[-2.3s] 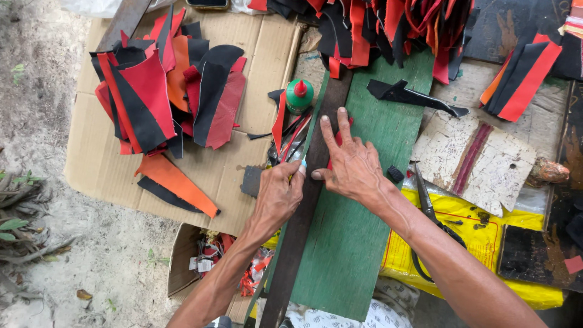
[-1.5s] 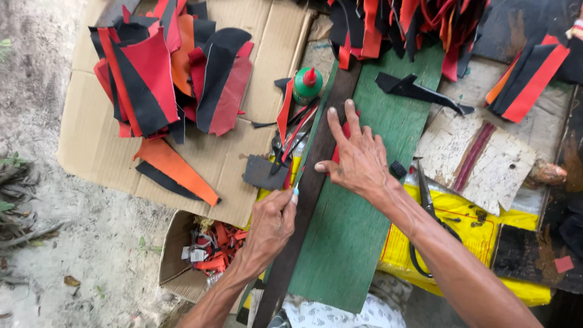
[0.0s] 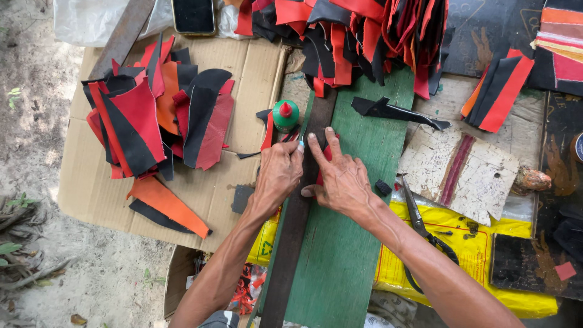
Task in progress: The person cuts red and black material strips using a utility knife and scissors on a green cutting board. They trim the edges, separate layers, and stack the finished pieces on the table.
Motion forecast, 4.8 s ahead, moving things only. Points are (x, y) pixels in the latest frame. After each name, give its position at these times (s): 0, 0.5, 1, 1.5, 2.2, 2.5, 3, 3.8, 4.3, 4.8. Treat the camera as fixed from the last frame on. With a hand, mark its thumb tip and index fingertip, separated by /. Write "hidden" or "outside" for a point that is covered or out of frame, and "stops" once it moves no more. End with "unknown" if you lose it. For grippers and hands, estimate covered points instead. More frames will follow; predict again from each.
light blue utility knife: (301, 147) (297, 166) (288, 209) (272, 194) (281, 184) (284, 178) (293, 155) (299, 144) (300, 143) (295, 165)
left hand: (301, 143)/(299, 155) (296, 167)/(294, 174) (287, 209)/(287, 210) (277, 198)/(271, 186) (287, 191)/(279, 172) (285, 187)/(278, 166) (295, 161)/(294, 157) (301, 144)/(304, 148) (300, 142)/(300, 160) (295, 165)/(294, 182)

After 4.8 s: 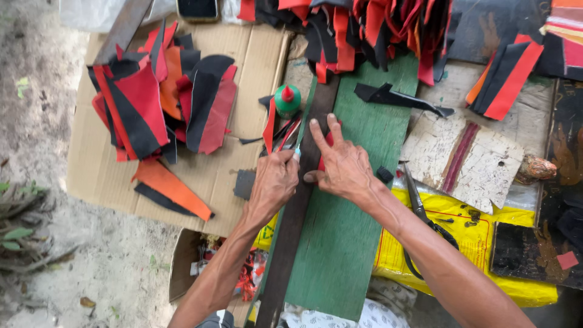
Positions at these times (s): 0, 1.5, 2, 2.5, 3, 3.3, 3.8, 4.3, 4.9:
light blue utility knife: (297, 152) (278, 166) (253, 147) (245, 251) (243, 292) (222, 288) (304, 218) (303, 232) (303, 232)
long dark straightedge: (295, 208) (294, 209) (295, 202) (295, 203) (290, 208) (275, 207) (280, 207) stops
crimson and black leather piece: (328, 143) (326, 142) (328, 139) (326, 144) (327, 140) (341, 146) (360, 186) (355, 200) (367, 212)
black-handled scissors: (419, 214) (419, 214) (419, 214) (419, 214) (419, 214) (419, 214) (419, 214) (419, 214) (429, 238)
left hand: (297, 152)/(296, 169) (285, 163)/(275, 144) (262, 148)/(252, 126) (262, 242)/(249, 248) (265, 290)/(253, 287) (244, 284)/(229, 284) (310, 224)/(295, 202) (358, 202)/(361, 187) (378, 203)/(377, 185)
right hand: (308, 181)/(316, 120) (307, 178)/(314, 118) (306, 177)/(314, 117) (322, 141)/(337, 109) (327, 132)/(339, 107) (367, 140)/(377, 122) (379, 214)/(372, 209) (413, 245)/(428, 228) (403, 273)/(404, 258)

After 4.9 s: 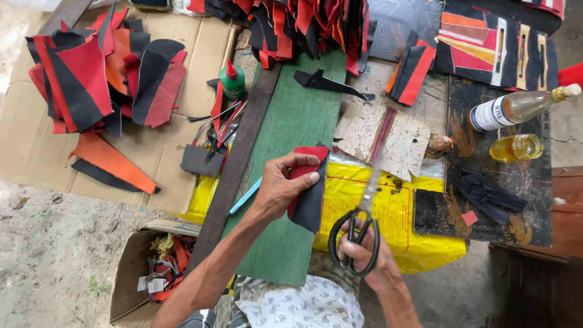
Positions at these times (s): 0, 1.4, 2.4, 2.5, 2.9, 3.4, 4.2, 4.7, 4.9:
black-handled scissors: (363, 210) (327, 227) (326, 227) (326, 227) (326, 226) (326, 229) stops
left hand: (317, 177)/(317, 163) (319, 173)/(314, 152) (320, 172)/(312, 151) (320, 172)/(312, 151) (319, 171)/(313, 151) (313, 177)/(313, 158) stops
right hand: (345, 245)/(346, 234) (312, 247)/(318, 247) (315, 246)/(319, 249) (315, 246)/(319, 249) (316, 246)/(319, 251) (308, 248)/(309, 249) (311, 249)/(314, 251) stops

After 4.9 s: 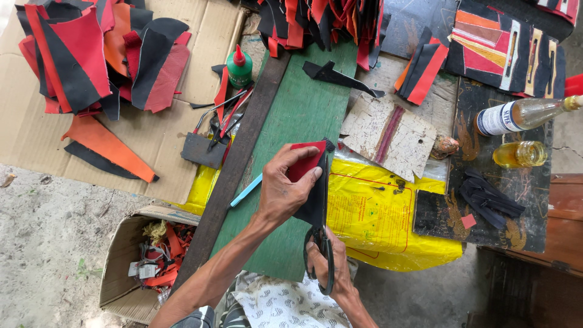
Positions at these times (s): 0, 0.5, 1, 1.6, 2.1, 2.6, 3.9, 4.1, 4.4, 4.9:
light blue utility knife: (249, 189) (249, 189) (249, 189) (249, 189) (258, 179) (232, 171) (183, 233) (188, 236) (191, 232) (184, 232)
crimson and black leather piece: (310, 179) (309, 170) (317, 170) (428, 102) (432, 65) stops
black-handled scissors: (323, 227) (363, 199) (358, 188) stops
black and bright red leather piece: hidden hidden hidden hidden hidden hidden (298, 137) (298, 137) (292, 139) (409, 148)
left hand: (319, 171)/(315, 151) (305, 162)/(294, 122) (316, 165)/(314, 142) (316, 189)/(318, 173) (260, 183)/(252, 161) (234, 180)/(229, 175) (201, 231)/(188, 232) (205, 233)/(193, 243) (207, 230)/(198, 239) (202, 228)/(194, 231)
right hand: (310, 243)/(313, 248) (345, 209)/(364, 215) (354, 207)/(366, 196) (422, 113)/(434, 98) (401, 127)/(403, 121) (378, 86)/(379, 82) (304, 176)/(312, 149) (303, 165)/(308, 141) (304, 130)/(314, 101) (413, 166)/(420, 159)

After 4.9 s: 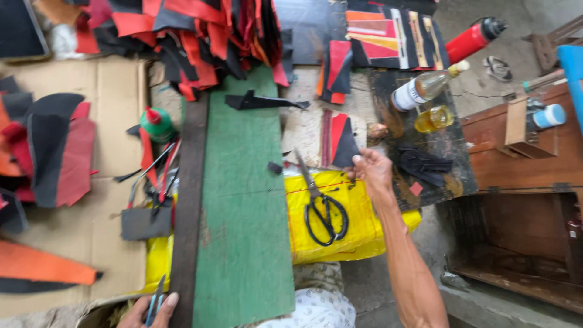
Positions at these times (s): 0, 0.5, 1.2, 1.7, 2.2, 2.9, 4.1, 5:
light blue utility knife: (155, 304) (138, 301) (124, 311) (121, 315) (117, 321) (115, 320) (119, 305) (116, 307)
long dark straightedge: (187, 228) (173, 219) (161, 224) (160, 225) (156, 225) stops
black and bright red leather piece: (344, 141) (329, 145) (316, 150) (316, 151) (314, 153) (314, 153) (311, 150) (343, 157)
left hand: (174, 291)/(166, 297) (164, 286)/(155, 291) (150, 298)/(141, 299) (148, 302)/(139, 300) (142, 308)/(133, 305) (143, 306)/(132, 301) (152, 290)/(142, 286) (152, 292)/(140, 290)
right hand: (353, 155)/(357, 146) (338, 160)/(340, 151) (330, 167)/(329, 161) (329, 159)/(332, 141) (319, 177)/(321, 135) (317, 174)/(320, 133) (316, 152)/(326, 141) (351, 153)/(354, 146)

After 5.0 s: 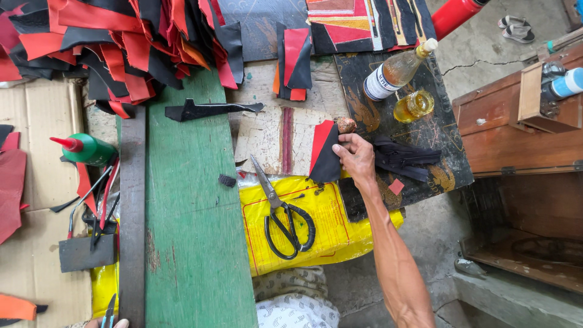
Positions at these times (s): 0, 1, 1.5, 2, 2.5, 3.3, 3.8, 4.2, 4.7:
light blue utility knife: (108, 317) (113, 315) (114, 315) (119, 311) (127, 299) (149, 271) (190, 233) (180, 261) (180, 261)
long dark straightedge: (132, 237) (136, 235) (137, 235) (141, 231) (146, 229) (154, 228) stops
black and bright red leather piece: (325, 152) (326, 150) (323, 147) (323, 145) (324, 144) (301, 179) (213, 160) (122, 224) outside
left hand: (140, 301)/(131, 300) (137, 301)/(127, 300) (135, 305)/(126, 303) (136, 300)/(124, 306) (141, 291)/(132, 293) (151, 285)/(142, 273) (193, 242)/(179, 229) (108, 257)/(101, 243) outside
right hand: (334, 147)/(338, 139) (333, 149)/(338, 140) (332, 143)/(334, 138) (332, 144)/(336, 138) (328, 143)/(335, 132) (313, 185)/(313, 170) (225, 165)/(223, 142) (150, 220)/(145, 199) (89, 261)/(79, 251)

